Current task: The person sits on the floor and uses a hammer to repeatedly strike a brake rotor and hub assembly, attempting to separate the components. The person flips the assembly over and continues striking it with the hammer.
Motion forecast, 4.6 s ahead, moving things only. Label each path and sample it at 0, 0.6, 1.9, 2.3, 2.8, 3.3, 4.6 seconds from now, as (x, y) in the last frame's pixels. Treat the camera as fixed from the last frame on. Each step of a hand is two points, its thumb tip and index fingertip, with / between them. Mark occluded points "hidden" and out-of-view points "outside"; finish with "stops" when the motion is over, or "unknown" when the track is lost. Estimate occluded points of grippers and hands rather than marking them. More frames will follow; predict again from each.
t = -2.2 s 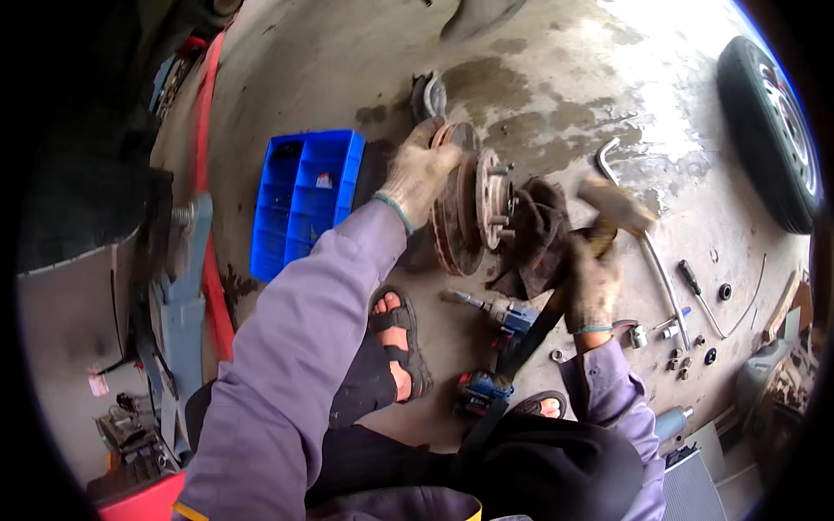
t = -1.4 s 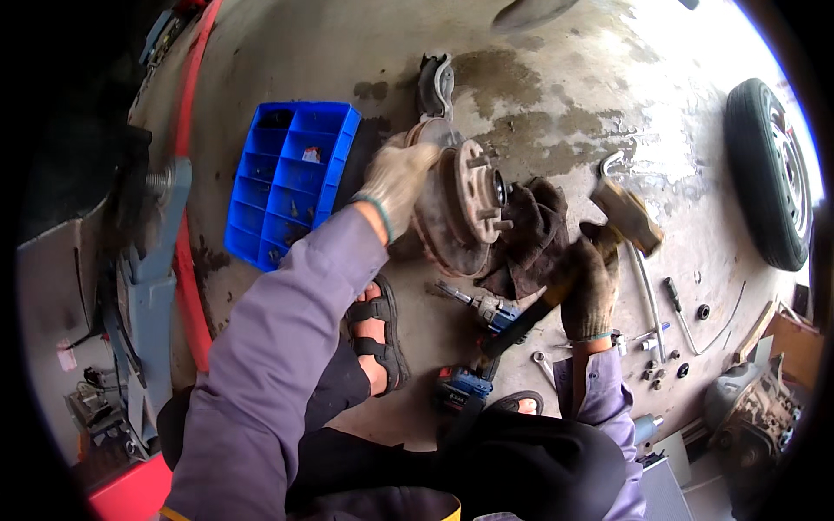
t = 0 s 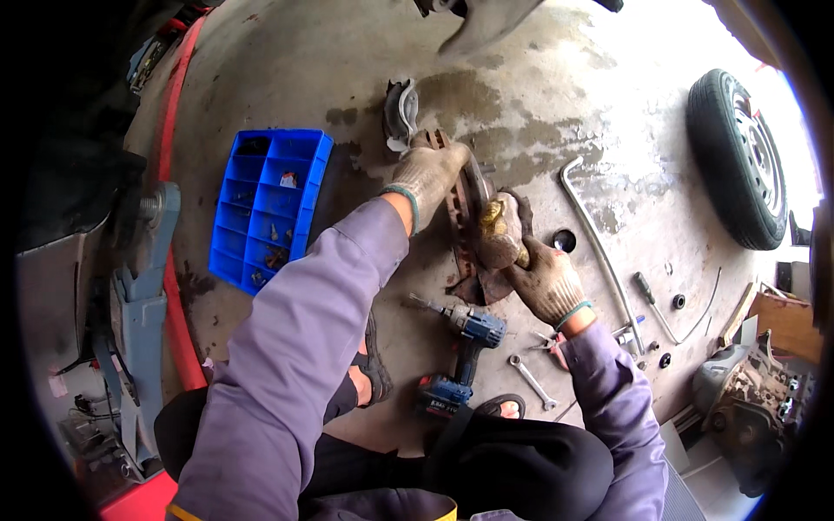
brake rotor and hub assembly: (464, 206) (465, 211) (457, 228) (436, 205) (413, 202) (443, 216) (443, 197)
sledge hammer with yellow and green handle: (508, 241) (520, 242) (530, 247) (508, 231) (544, 337) (570, 358) (585, 402)
left hand: (466, 150)/(453, 152) (462, 151)/(464, 161) (433, 222)/(458, 197) (425, 180)/(440, 162) (378, 163)/(386, 160) (416, 206)/(432, 176) (425, 164)/(448, 146)
right hand: (508, 263)/(520, 256) (516, 265)/(525, 255) (528, 248)/(533, 262) (514, 249)/(528, 240) (536, 330)/(534, 335) (564, 344)/(561, 345) (617, 396)/(616, 387)

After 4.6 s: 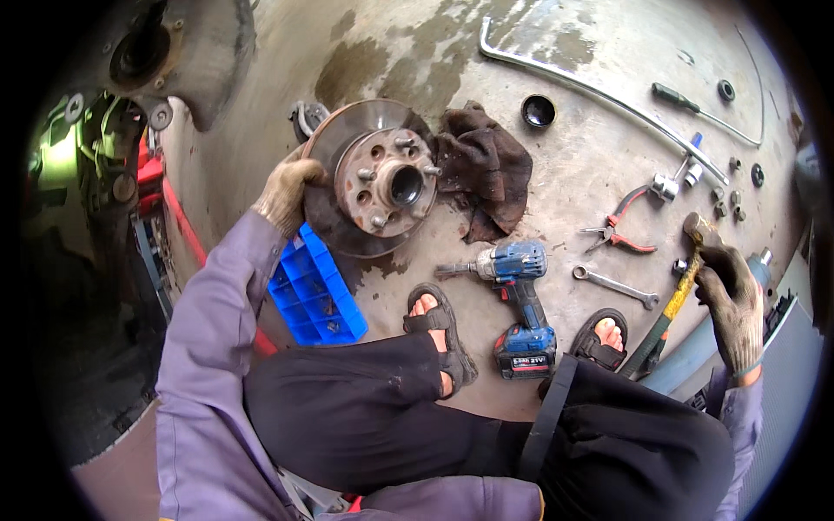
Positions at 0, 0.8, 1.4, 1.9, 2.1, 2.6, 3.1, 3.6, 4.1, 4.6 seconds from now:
brake rotor and hub assembly: (373, 178) (381, 174) (359, 177) (359, 180) (360, 181) (413, 174) (467, 147) (441, 157) (398, 133) (395, 139)
dark brown rag: (486, 169) (486, 169) (463, 162) (485, 161) stops
left hand: (324, 173)/(343, 135) (348, 140)/(359, 136) (304, 167)/(324, 135) (297, 179)/(319, 145) (304, 175)/(319, 141) (414, 147)/(398, 120) (534, 145)/(479, 100) (369, 149)/(382, 133) (371, 147)/(377, 122) (365, 118)/(378, 104)
right hand: (708, 274)/(705, 257) (424, 251)/(451, 230) (483, 169)/(500, 164) (517, 205)/(536, 197) (546, 162)/(568, 152) (426, 246)/(461, 245) (477, 234)/(508, 248) (397, 233)/(436, 237) (360, 213)/(380, 205) (404, 276)/(421, 265)

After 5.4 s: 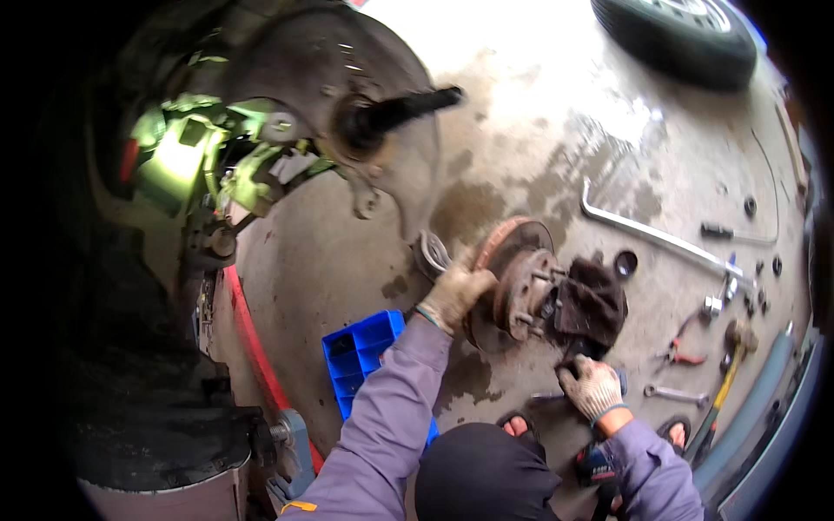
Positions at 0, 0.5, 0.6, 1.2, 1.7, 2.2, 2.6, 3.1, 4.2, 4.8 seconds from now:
brake rotor and hub assembly: (515, 287) (543, 295) (549, 295) (537, 294) (573, 317) (559, 342) (562, 354) (556, 328) (559, 335) (517, 328)
left hand: (490, 276)/(495, 250) (536, 291)/(527, 247) (539, 293)/(528, 249) (538, 275)/(529, 244) (572, 345)/(587, 287) (557, 401)/(572, 362) (504, 331)/(514, 337) (496, 310)/(504, 311) (504, 327)/(522, 330) (492, 298)/(492, 278)
right hand: (562, 372)/(571, 369) (575, 321)/(578, 317) (574, 322)/(577, 318) (680, 265)/(685, 267) (642, 288)/(634, 305) (613, 328)/(615, 347) (609, 332)/(622, 345) (602, 308)/(619, 306) (596, 309)/(593, 294) (521, 257)/(523, 248)

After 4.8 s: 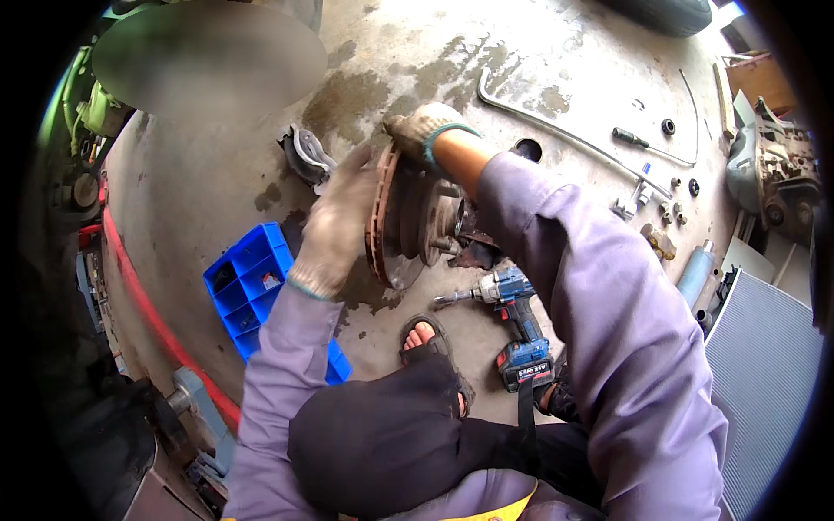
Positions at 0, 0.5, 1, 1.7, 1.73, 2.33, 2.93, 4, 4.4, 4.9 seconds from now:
brake rotor and hub assembly: (409, 216) (420, 195) (432, 185) (410, 177) (408, 178) (359, 226) (394, 210) (385, 199) (399, 197) (401, 192)
sledge hammer with yellow and green handle: (655, 254) (655, 254) (655, 254) (652, 277) (652, 275) (690, 237) (661, 209) (547, 257) (575, 224) (567, 235)
left hand: (380, 179)/(378, 158) (386, 125)/(377, 117) (390, 114)/(386, 103) (355, 120)/(358, 112) (359, 119)/(361, 111) (316, 194)/(322, 205) (337, 171)/(353, 175) (352, 142)/(367, 138) (350, 142)/(368, 146) (352, 133)/(365, 132)
right hand: (412, 136)/(413, 128) (577, 224)/(582, 226) (566, 330)/(572, 314) (621, 309)/(635, 304) (624, 305)/(636, 301) (634, 256)/(633, 253) (614, 245)/(614, 227) (509, 236)/(499, 261) (591, 214)/(576, 226) (590, 217)/(583, 230)

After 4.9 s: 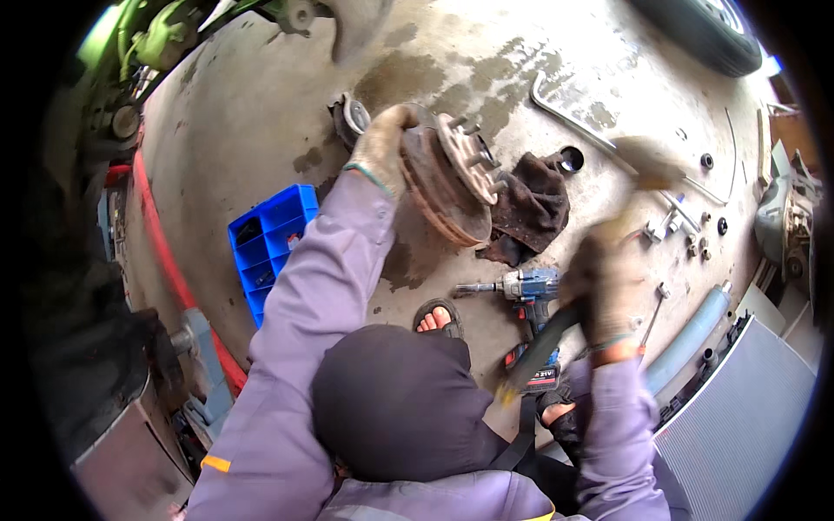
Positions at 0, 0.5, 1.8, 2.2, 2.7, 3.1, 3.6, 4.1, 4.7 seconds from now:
brake rotor and hub assembly: (450, 176) (445, 174) (425, 188) (430, 188) (428, 192) (465, 180) (471, 187) (441, 160) (422, 199)
sledge hammer with yellow and green handle: (610, 232) (606, 241) (551, 212) (484, 222) (497, 222) (564, 208) (667, 217) (614, 241) (552, 214)
left hand: (413, 110)/(426, 113) (412, 113)/(421, 114) (378, 136)/(407, 134) (385, 141)/(405, 132) (385, 140)/(407, 140) (403, 137)/(420, 136) (445, 141)/(444, 133) (406, 123)/(419, 125) (372, 208)/(391, 194)
right hand: (624, 234)/(616, 244) (621, 230)/(620, 247) (543, 211)/(540, 231) (501, 224)/(492, 239) (493, 239)/(488, 253) (541, 222)/(533, 229) (684, 193)/(680, 210) (602, 230)/(595, 239) (526, 231)/(524, 240)

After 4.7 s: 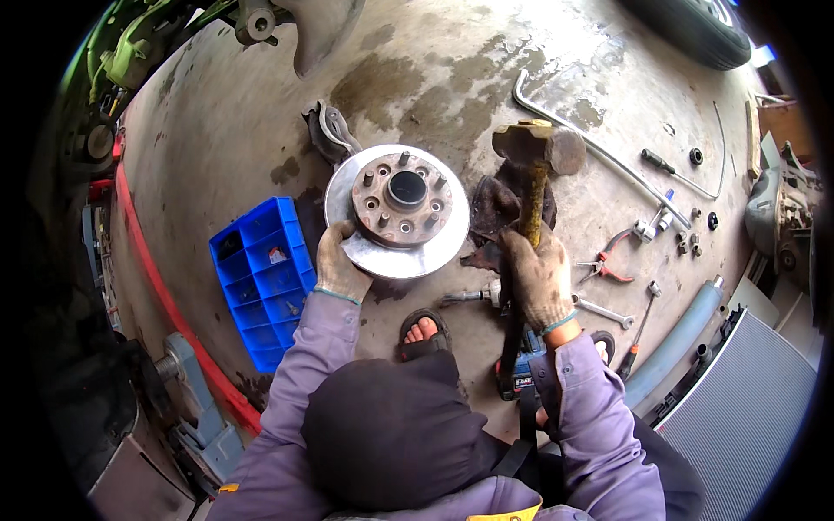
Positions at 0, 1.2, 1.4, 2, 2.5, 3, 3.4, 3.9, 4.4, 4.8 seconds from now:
brake rotor and hub assembly: (397, 210) (427, 183) (440, 178) (438, 190) (465, 176) (437, 206) (435, 239) (455, 219) (472, 216) (472, 216)
sledge hammer with yellow and green handle: (529, 221) (683, 283) (670, 334) (662, 327) (646, 316) stops
left hand: (348, 223)/(366, 206) (394, 170)/(399, 156) (390, 157)/(394, 142) (401, 136)/(411, 149) (470, 98)/(421, 84) (405, 190)/(365, 174) (384, 247)/(395, 248) (427, 267)/(442, 259) (440, 227)/(434, 203) (425, 248)/(423, 222)
right hand: (503, 240)/(501, 249) (674, 288)/(679, 294) (662, 338)/(663, 348) (654, 332)/(651, 343) (625, 221)/(627, 228) (495, 204)/(476, 198) (490, 222)/(486, 223) (502, 187)/(522, 194) (669, 226)/(664, 223) (679, 243)/(683, 230)

